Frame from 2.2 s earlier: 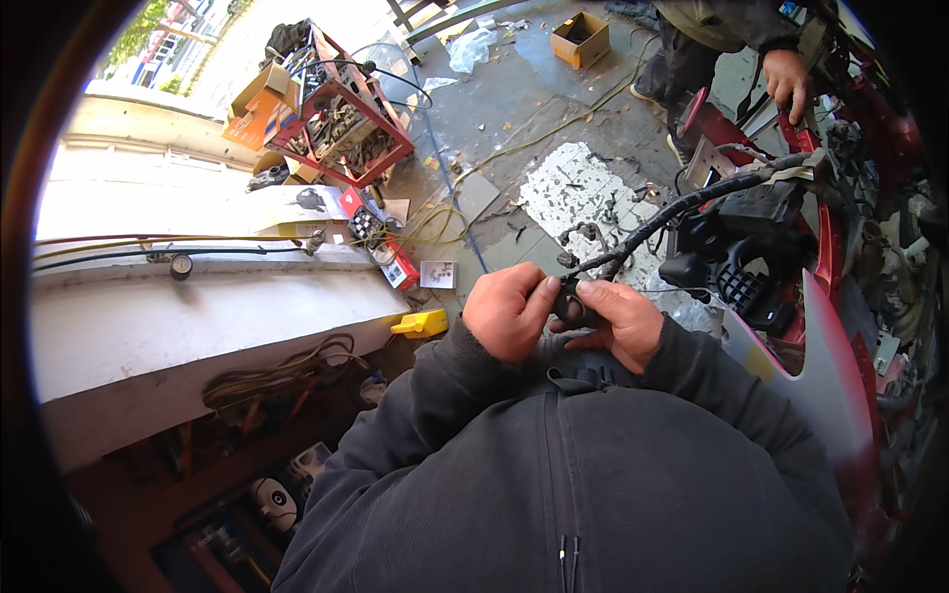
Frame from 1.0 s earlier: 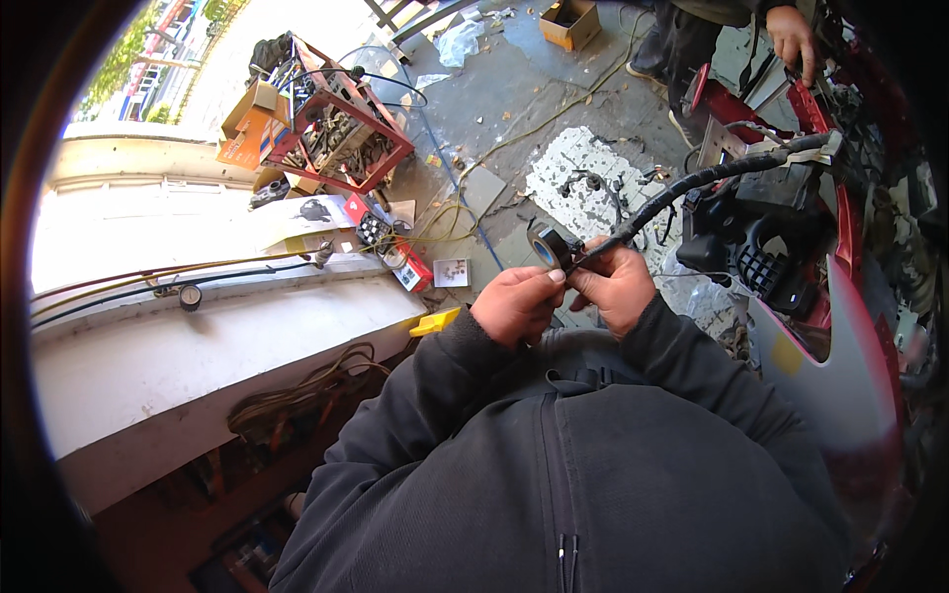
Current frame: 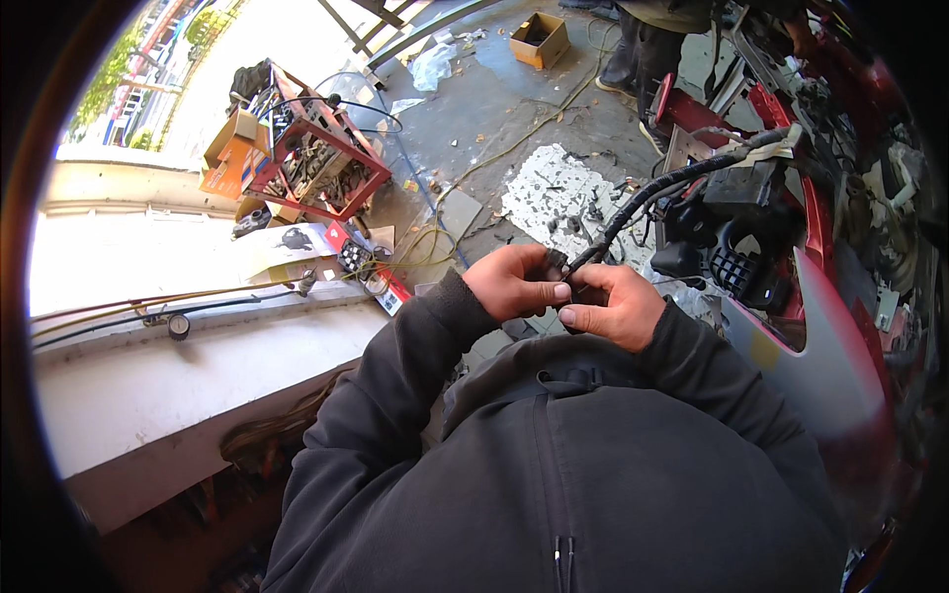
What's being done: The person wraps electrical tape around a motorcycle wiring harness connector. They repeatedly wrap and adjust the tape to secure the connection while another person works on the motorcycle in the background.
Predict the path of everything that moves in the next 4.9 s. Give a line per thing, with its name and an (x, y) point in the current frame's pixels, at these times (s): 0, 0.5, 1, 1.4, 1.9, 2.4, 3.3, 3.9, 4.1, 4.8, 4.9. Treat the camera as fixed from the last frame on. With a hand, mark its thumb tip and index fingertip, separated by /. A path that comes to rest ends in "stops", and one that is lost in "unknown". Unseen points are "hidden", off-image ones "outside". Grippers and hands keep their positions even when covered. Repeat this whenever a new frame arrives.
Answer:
black electrical tape roll: (587, 296) (585, 317) (592, 314) (597, 320) (662, 228) (594, 265) (587, 205) (524, 303) (535, 315) (515, 232) (547, 183)
black wiring harness with connectors: (617, 222) (628, 224) (635, 236) (633, 235) (606, 209) (601, 214) (620, 194) (603, 240) (616, 253) (615, 232) (558, 270)
left hand: (565, 290)/(561, 283) (568, 290)/(554, 293) (567, 310)/(555, 309) (572, 313)/(556, 310) (535, 240)/(525, 241) (542, 233)/(535, 246) (542, 292)/(547, 298) (509, 310)/(512, 305) (518, 324)/(525, 322) (496, 304)/(495, 289) (489, 304)/(487, 290)
right hand: (563, 315)/(557, 296) (565, 304)/(571, 298) (566, 326)/(577, 331) (576, 336)/(585, 330) (636, 246)/(651, 241) (573, 278)/(568, 271) (558, 232)/(563, 215) (527, 308)/(527, 302) (541, 325)/(540, 316) (516, 247)/(524, 236) (528, 190)/(548, 191)

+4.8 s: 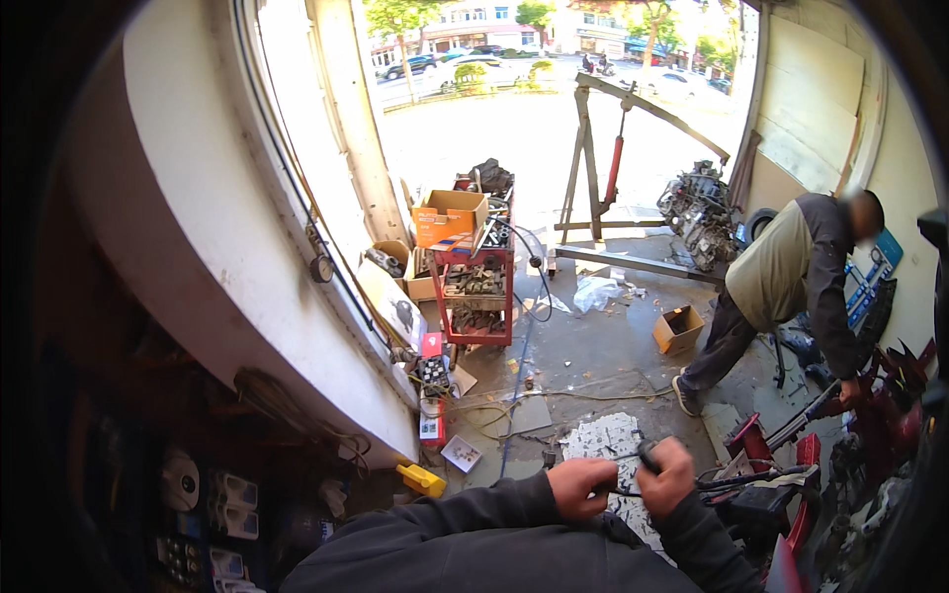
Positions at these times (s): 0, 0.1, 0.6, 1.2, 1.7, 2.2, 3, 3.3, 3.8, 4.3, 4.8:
black electrical tape roll: (648, 461) (684, 446) (635, 458) (669, 447) (661, 451) (671, 445) (649, 464) (658, 456) (640, 468) (655, 451) (667, 452)
black wiring harness with connectors: (700, 488) (658, 494) (700, 469) (727, 474) (727, 470) (727, 470) (714, 467) (718, 467) (714, 469) (720, 464) (728, 470)
left hand: (604, 494)/(610, 485) (601, 491)/(606, 482) (609, 460)/(605, 453) (625, 463)/(631, 452) (621, 490)/(633, 484) (625, 466)/(628, 455) (627, 449)/(628, 465) (625, 454)/(616, 462) (625, 459)/(620, 476) (619, 446)/(622, 469) (629, 471)/(634, 455)
right hand: (642, 469)/(651, 466) (672, 443)/(682, 450) (633, 464)/(636, 453) (658, 463)/(653, 464) (653, 467)/(645, 468) (656, 456)/(659, 459) (646, 467)/(654, 459) (651, 471)/(652, 456) (641, 477)/(645, 461) (648, 464)/(654, 448) (649, 464)/(661, 465)

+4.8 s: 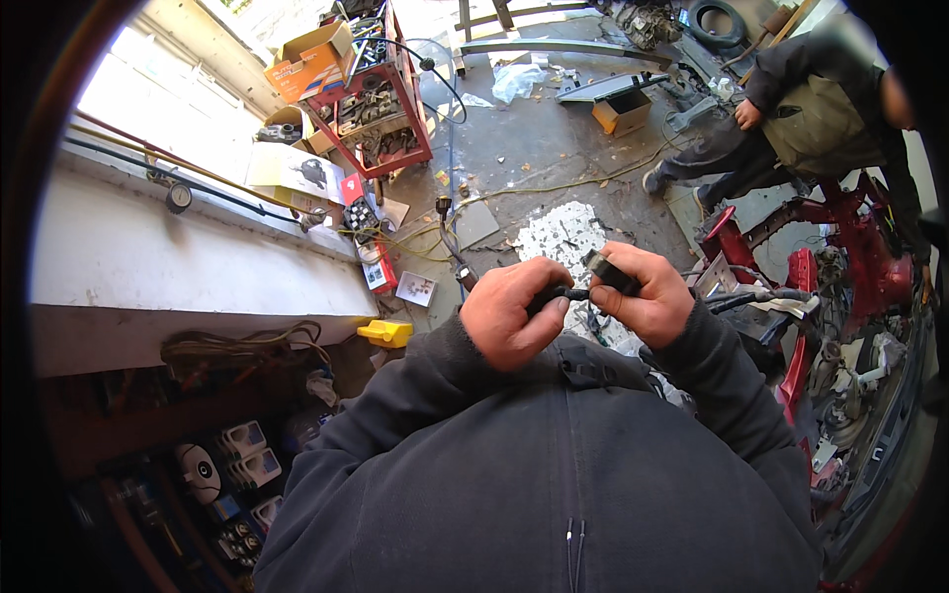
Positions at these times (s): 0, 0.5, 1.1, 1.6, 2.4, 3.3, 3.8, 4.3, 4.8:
black electrical tape roll: (612, 276) (609, 270) (601, 270) (617, 277) (584, 278) (661, 237) (652, 284) (632, 273) (641, 277)
black wiring harness with connectors: (706, 305) (701, 303) (688, 299) (683, 298) (681, 305) (625, 252) (625, 268) (614, 295) (611, 295)
left hand: (561, 309)/(564, 286) (568, 305)/(575, 290) (559, 297)/(561, 294) (561, 289)/(562, 295) (565, 299)/(555, 296) (541, 273)/(539, 283) (524, 268)/(523, 277) (551, 303)/(562, 298) (600, 300)/(604, 332)
right hand: (589, 296)/(608, 293) (589, 297)/(597, 291) (595, 300)/(597, 266) (590, 281)/(603, 268) (589, 301)/(591, 288) (649, 241)/(661, 229) (630, 297)/(647, 288) (611, 299)/(617, 285) (620, 305)/(625, 292)

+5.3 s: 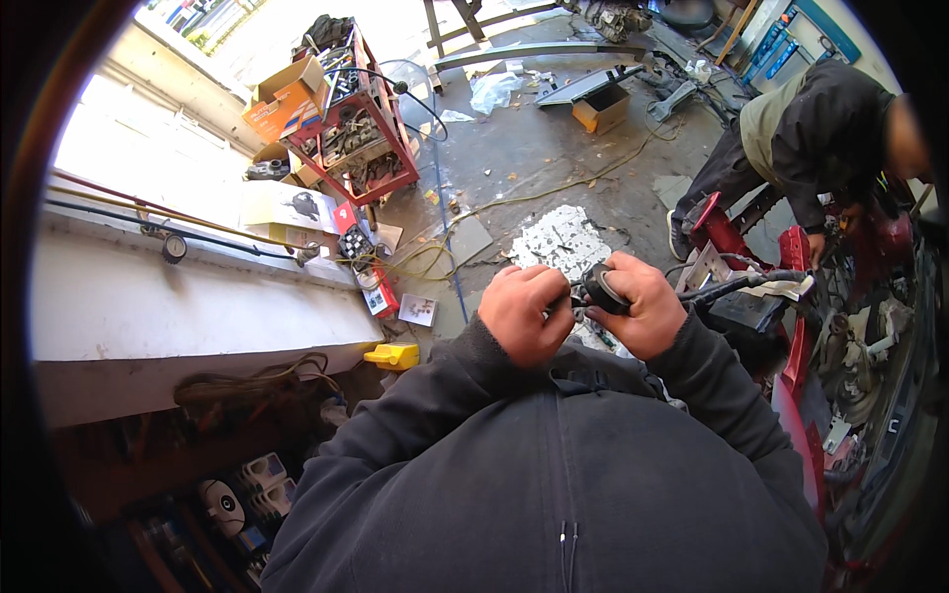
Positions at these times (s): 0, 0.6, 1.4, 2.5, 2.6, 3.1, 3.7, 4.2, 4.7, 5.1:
black electrical tape roll: (605, 289) (659, 236) (659, 231) (552, 285) (558, 281) (576, 284) (541, 290) (564, 279) (539, 298) (521, 298)
black wiring harness with connectors: (581, 301) (616, 249) (609, 248) (649, 304) (652, 304) (544, 303) (528, 320) (531, 278) (514, 318) (537, 338)
left hand: (565, 305)/(563, 299) (525, 318)/(517, 267) (507, 331)/(517, 300) (527, 317)/(526, 305) (516, 313)/(525, 310) (432, 280)/(437, 281) (505, 298)/(507, 304) (486, 330)/(491, 311) (486, 349)/(484, 332) (509, 359)/(511, 346)
right hand: (596, 315)/(597, 298) (621, 251)/(625, 243) (627, 240)/(628, 238) (543, 304)/(557, 292) (545, 304)/(560, 293) (563, 308)/(580, 298) (539, 318)/(542, 298) (546, 297)/(554, 277) (528, 319)/(535, 309) (519, 324)/(530, 314)

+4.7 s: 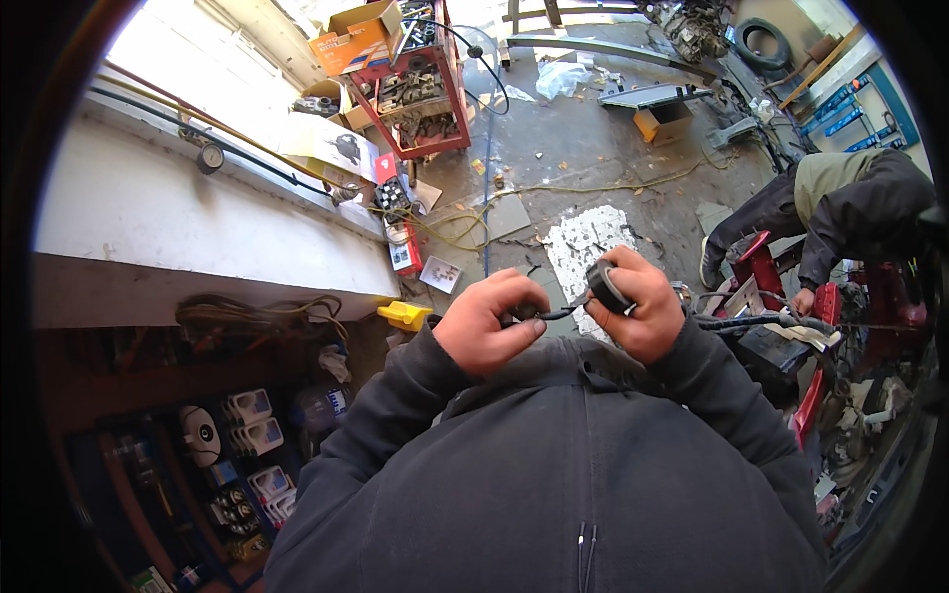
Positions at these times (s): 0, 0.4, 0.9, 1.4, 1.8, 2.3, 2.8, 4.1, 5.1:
black electrical tape roll: (608, 288) (583, 283) (603, 295) (618, 265) (598, 294) (615, 259) (656, 242) (603, 295) (603, 305)
black wiring harness with connectors: (580, 301) (594, 327) (682, 307) (594, 324) (580, 313) (588, 310) (622, 279) (619, 257) (606, 268)
left hand: (544, 327)/(546, 308) (564, 341)/(572, 329) (545, 297)/(557, 298) (570, 341)/(568, 331) (561, 330)/(560, 324) (562, 326)/(567, 314) (552, 303)/(546, 285) (570, 285)/(571, 278) (575, 296)/(579, 288)
right hand: (592, 306)/(601, 297) (577, 309)/(587, 302) (585, 315)/(594, 297) (603, 278)/(614, 275) (583, 321)/(588, 299) (608, 266)/(620, 264) (627, 246)/(635, 250) (602, 323)/(612, 303) (611, 330)/(613, 304)

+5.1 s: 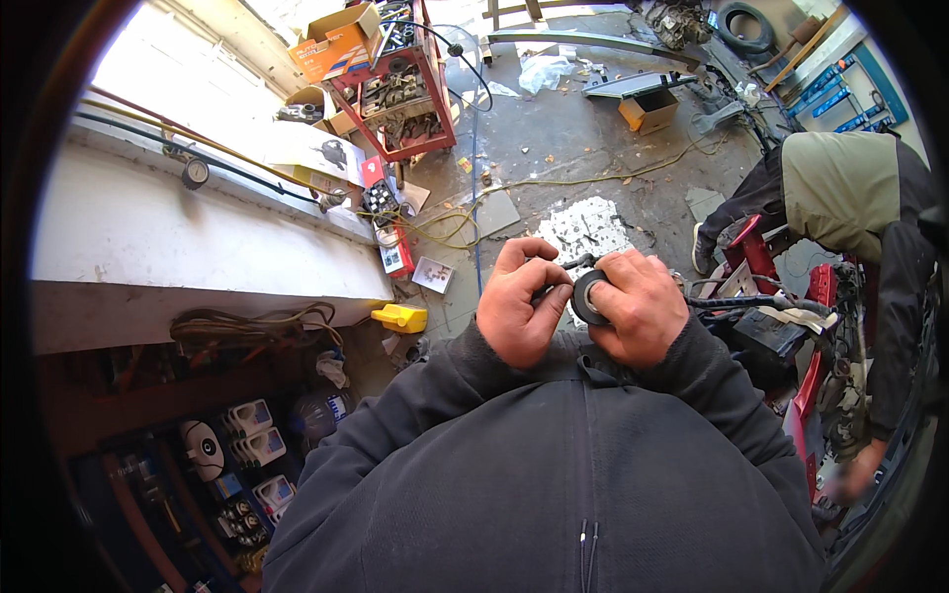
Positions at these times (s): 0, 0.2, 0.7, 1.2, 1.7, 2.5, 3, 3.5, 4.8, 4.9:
black electrical tape roll: (592, 298) (591, 297) (592, 298) (584, 302) (589, 313) (581, 312) (587, 308) (585, 309) (558, 269) (563, 266)
black wiring harness with connectors: (593, 261) (613, 251) (592, 264) (638, 270) (647, 279) (639, 272) (646, 254) (645, 256) (645, 262) (647, 266)
left hand: (563, 291)/(566, 282) (559, 288)/(560, 281) (563, 286)/(566, 282) (554, 280)/(555, 279) (549, 284)/(543, 245) (559, 299)/(559, 263) (555, 300)/(574, 269) (552, 291)/(565, 267) (568, 311)/(574, 297) (573, 315)/(578, 291)
right hand: (602, 323)/(602, 297) (593, 323)/(601, 301) (586, 327)/(601, 306) (580, 303)/(578, 287) (586, 282)/(576, 280) (579, 268)/(569, 278) (585, 264)/(573, 275) (578, 275)/(567, 276) (573, 299)/(586, 284) (573, 297)/(593, 289)

